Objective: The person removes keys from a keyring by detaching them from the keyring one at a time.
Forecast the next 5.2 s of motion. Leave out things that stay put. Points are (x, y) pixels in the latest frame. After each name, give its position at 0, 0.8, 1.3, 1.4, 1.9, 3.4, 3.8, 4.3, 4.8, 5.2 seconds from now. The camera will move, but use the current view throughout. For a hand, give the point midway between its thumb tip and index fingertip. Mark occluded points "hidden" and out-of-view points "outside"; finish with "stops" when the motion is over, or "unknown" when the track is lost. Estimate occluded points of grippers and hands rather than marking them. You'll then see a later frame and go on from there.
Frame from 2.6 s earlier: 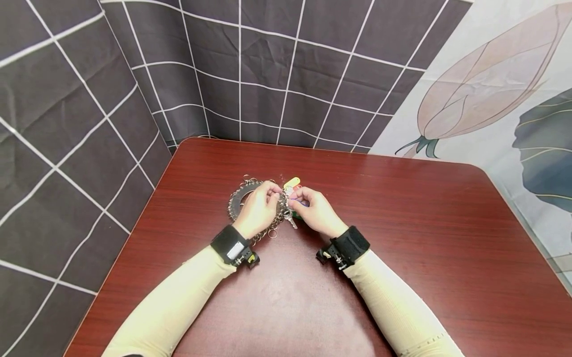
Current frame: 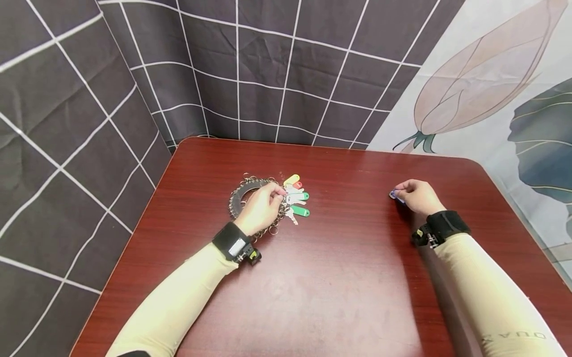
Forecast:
left hand: (286, 195) (286, 195) (280, 197) (278, 198) (288, 199) (286, 208) (288, 208) (295, 204) (293, 201) (292, 199)
right hand: (401, 192) (405, 194) (395, 186) (381, 185) (308, 207) (302, 212) (306, 209) (307, 201) (306, 202) (304, 206)

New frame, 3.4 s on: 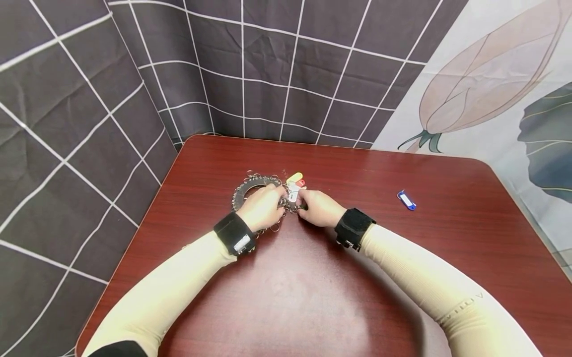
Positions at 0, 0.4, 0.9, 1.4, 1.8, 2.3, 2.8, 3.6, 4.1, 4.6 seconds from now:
left hand: (287, 205) (290, 205) (296, 201) (294, 198) (294, 196) stops
right hand: (304, 209) (308, 206) (308, 198) (307, 200) (306, 203) (302, 197) (303, 197) (303, 194) stops

